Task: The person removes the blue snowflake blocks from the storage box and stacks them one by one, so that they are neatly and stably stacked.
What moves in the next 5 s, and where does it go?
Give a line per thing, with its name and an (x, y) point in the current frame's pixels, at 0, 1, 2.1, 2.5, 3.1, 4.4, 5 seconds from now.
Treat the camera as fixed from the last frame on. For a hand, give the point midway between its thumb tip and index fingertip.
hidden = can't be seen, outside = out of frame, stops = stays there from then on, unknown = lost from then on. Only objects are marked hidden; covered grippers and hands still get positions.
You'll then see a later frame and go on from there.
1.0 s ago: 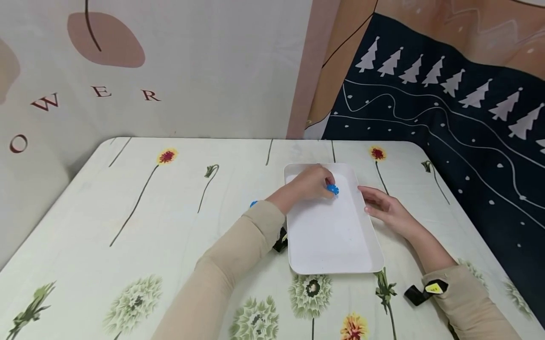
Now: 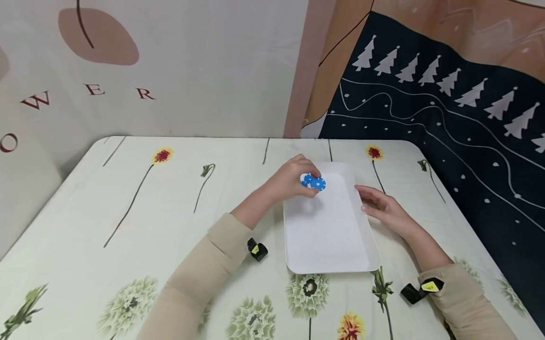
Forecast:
blue snowflake block: (318, 183) (278, 193) (256, 202) (254, 205) stops
left hand: (312, 186) (272, 195) (250, 204) (246, 206) (245, 207) (247, 205) (261, 185)

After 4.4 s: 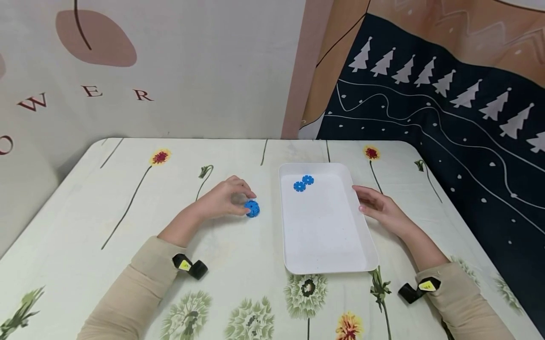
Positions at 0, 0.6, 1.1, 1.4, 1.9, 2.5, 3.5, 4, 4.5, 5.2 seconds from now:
blue snowflake block: (300, 186) (300, 186) (300, 186) (300, 186) (300, 185) (300, 186) (301, 188) (301, 184) (297, 182) (277, 188)
left hand: (244, 206) (259, 186) (285, 182) (293, 182) (295, 185) (295, 188) (296, 190) (296, 187) (291, 185) (272, 191)

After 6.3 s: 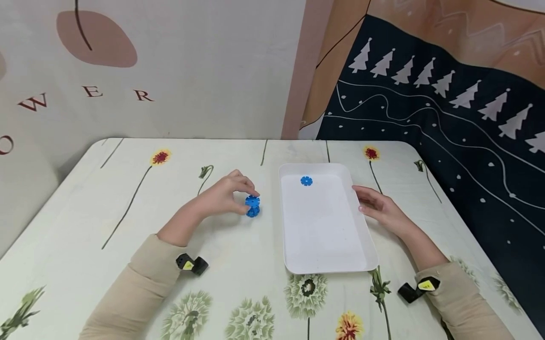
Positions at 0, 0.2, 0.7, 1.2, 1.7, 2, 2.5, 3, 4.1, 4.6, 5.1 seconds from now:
left hand: (246, 204) (244, 205) (243, 208) (243, 208) (243, 208) (243, 207) (248, 198) (271, 182) (300, 182) stops

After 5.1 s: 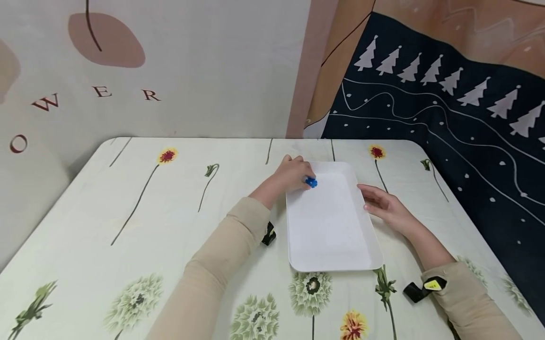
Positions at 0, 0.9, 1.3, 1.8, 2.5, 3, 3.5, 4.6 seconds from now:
blue snowflake block: (311, 182) (312, 186) (312, 189) (312, 189) (311, 187) (295, 184) (273, 188) (256, 201)
left hand: (306, 184) (304, 188) (303, 190) (303, 191) (303, 188) (287, 187) (264, 190) (247, 203)

